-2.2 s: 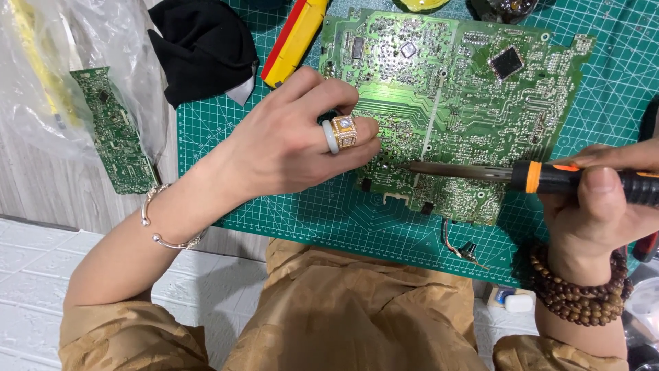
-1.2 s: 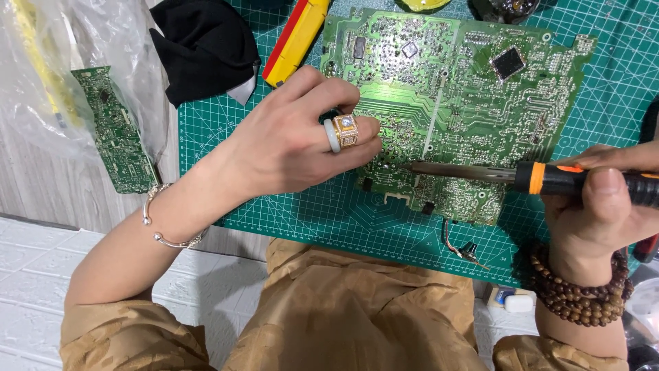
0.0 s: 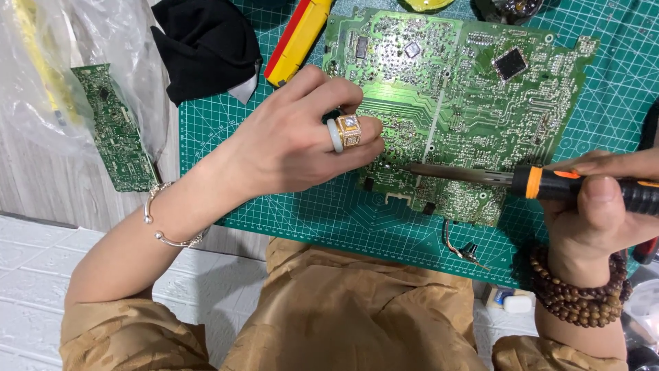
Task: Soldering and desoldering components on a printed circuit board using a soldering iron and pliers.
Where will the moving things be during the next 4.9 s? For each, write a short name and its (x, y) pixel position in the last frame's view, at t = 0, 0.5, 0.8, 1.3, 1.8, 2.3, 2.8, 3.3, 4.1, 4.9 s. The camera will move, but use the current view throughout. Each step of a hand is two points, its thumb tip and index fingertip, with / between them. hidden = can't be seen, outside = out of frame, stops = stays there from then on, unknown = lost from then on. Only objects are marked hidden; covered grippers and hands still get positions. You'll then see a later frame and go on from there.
large green circuit board: (456, 116) (456, 116) (456, 116) (456, 116) (456, 116) (456, 116) (456, 116) (456, 116) (409, 122) (402, 203)
black and orange soldering iron: (531, 182) (535, 181) (545, 175) (548, 171) (547, 170) (546, 169) (546, 167) (550, 165) (570, 69) outside
metal tweezers: hidden hidden hidden hidden hidden hidden hidden (321, 151) (313, 176) (370, 116)
left hand: (373, 133)/(364, 133) (372, 132)/(364, 134) (370, 132)/(365, 133) (358, 137)/(372, 133) (357, 137)/(370, 133) (357, 136)/(369, 133) (358, 131)/(369, 129) (312, 153)/(317, 140) (337, 175)/(314, 132) (356, 129)/(385, 102)
right hand: (593, 178)/(588, 166) (598, 175)/(593, 165) (619, 169)/(603, 163) (624, 165)/(610, 162) (622, 164)/(609, 163) (618, 159)/(609, 159) (617, 158)/(610, 157) (626, 161)/(610, 157) (656, 36)/(631, 45) outside

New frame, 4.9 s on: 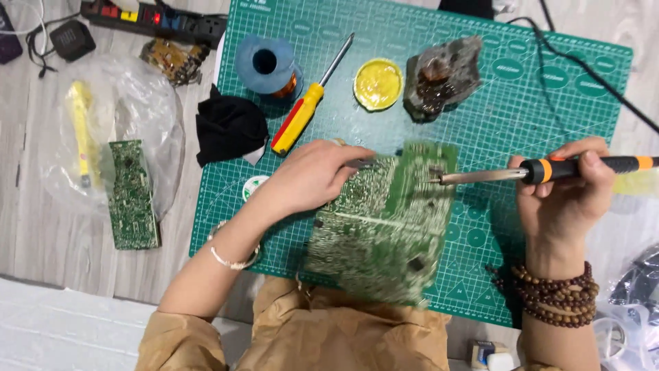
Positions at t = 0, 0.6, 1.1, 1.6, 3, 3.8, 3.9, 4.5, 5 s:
large green circuit board: (383, 227) (383, 236) (398, 225) stops
black and orange soldering iron: (542, 171) (515, 196) (486, 210) (485, 210) (474, 207) (474, 209) (474, 210) (471, 214) (469, 214)
metal tweezers: (358, 163) (355, 177) (362, 187) (371, 187) stops
left hand: (349, 171)/(368, 154) (354, 188)/(356, 169) (357, 194)/(361, 180) (364, 193)/(368, 181) stops
right hand: (591, 157)/(570, 162) (563, 189)/(542, 188) (531, 204)/(518, 199) (532, 203)/(517, 199) (515, 201)/(504, 197) (517, 204)/(505, 199) (519, 206)/(506, 201) (513, 213)/(503, 204) (511, 213)/(503, 204)

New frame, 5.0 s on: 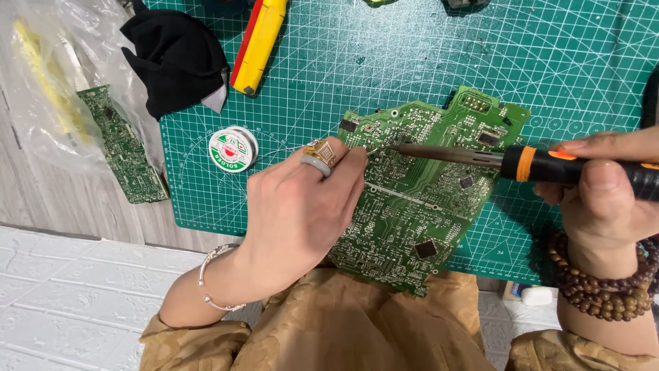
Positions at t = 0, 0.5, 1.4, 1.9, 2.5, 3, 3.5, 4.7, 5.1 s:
right hand: (596, 165)/(581, 146) (595, 165)/(580, 147) (592, 163)/(580, 146) (594, 164)/(579, 147) (611, 164)/(590, 147) (604, 162)/(586, 145) (601, 160)/(583, 143) (597, 159)/(580, 144) (596, 158)/(580, 143)

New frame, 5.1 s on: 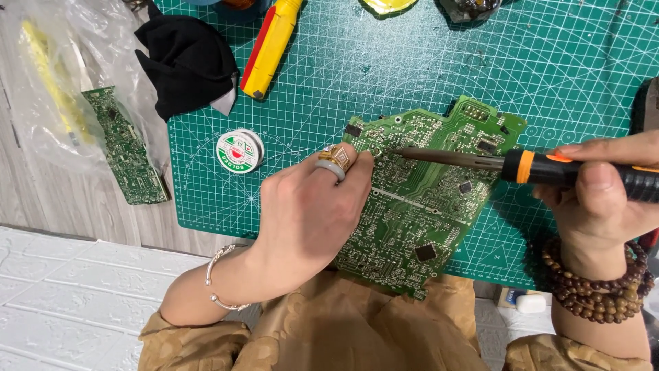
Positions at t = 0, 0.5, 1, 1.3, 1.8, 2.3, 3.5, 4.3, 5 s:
large green circuit board: (413, 200) (413, 200) (413, 200) (413, 200) (413, 200) (413, 200) (413, 200) (413, 200) (398, 184)
black and orange soldering iron: (523, 167) (531, 164) (533, 162) (534, 161) (527, 164) (541, 157) (562, 139) (570, 137) (646, 88)
metal tweezers: hidden hidden hidden hidden hidden hidden (328, 219) (329, 223) (363, 314)
left hand: (355, 165)/(362, 155) (356, 166)/(360, 157) (358, 169)/(361, 161) (360, 168)/(359, 166) (362, 168)/(362, 164) (343, 163)/(342, 148) (359, 180)/(349, 159) (351, 188)/(343, 165) (371, 265)/(394, 252)
right hand: (591, 166)/(576, 152) (610, 158)/(587, 150) (608, 155)/(590, 146) (607, 153)/(589, 145) (594, 156)/(584, 149) (620, 144)/(601, 144) outside/(629, 129) outside/(637, 126) outside

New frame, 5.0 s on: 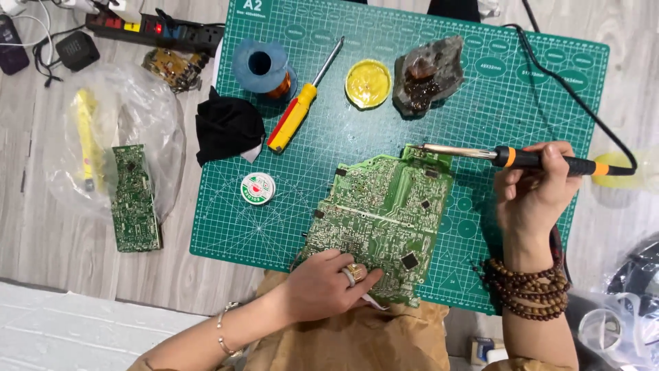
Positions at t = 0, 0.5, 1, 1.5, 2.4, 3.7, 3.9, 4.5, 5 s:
large green circuit board: (378, 227) (385, 212) (388, 226) stops
black and orange soldering iron: (509, 157) (523, 140) (549, 85) (547, 80) (537, 79) (534, 98) stops
metal tweezers: (366, 298) hidden hidden hidden hidden (300, 231) stops
blue spool of copper wire: (265, 70) (265, 70) (265, 70) (265, 70) (265, 70) (263, 81) (332, 142) (380, 239) (320, 204)
left hand: (362, 281)/(381, 267) (348, 246)/(347, 215) (322, 237)/(321, 212) (323, 239)/(325, 213) (321, 240)/(322, 214) (231, 74)/(251, 54) (296, 132)/(326, 105) (377, 268)/(360, 216) (328, 220)/(322, 176)
right hand: (554, 147)/(539, 156) (590, 140)/(550, 141) (611, 91)/(570, 94) (587, 76)/(558, 85) (585, 75)/(531, 84) (476, 190)/(483, 148) (396, 188)/(402, 124) (433, 309)/(400, 162) (426, 238)/(418, 239)

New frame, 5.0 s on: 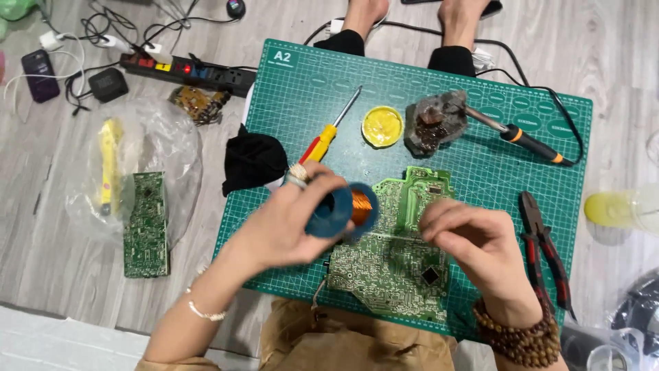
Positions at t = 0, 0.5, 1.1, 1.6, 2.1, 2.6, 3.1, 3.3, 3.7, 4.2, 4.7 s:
blue spool of copper wire: (343, 210) (339, 158) (344, 155) stops
red and black pliers: (540, 243) (540, 243) (540, 243) (540, 243) (540, 243) (540, 243) (528, 246) (546, 257) (441, 289) stops
left hand: (347, 227)/(346, 186) (346, 175)/(346, 136) (359, 189)/(363, 123) (426, 224)/(431, 226) (428, 225)/(436, 226) (408, 218)/(417, 214) (413, 217)/(417, 214) (412, 217)/(419, 210) (413, 226)/(416, 219) (411, 236)/(413, 228) (410, 236)/(413, 229)
right hand: (434, 240)/(428, 241) (466, 221)/(455, 217) (471, 216)/(457, 219) (452, 234)/(444, 232) (434, 238)/(438, 231) (502, 236)/(508, 233) (517, 263)/(543, 247) (534, 274)/(549, 274) (445, 325)/(444, 310) (436, 318)/(442, 305) (432, 315)/(445, 306)

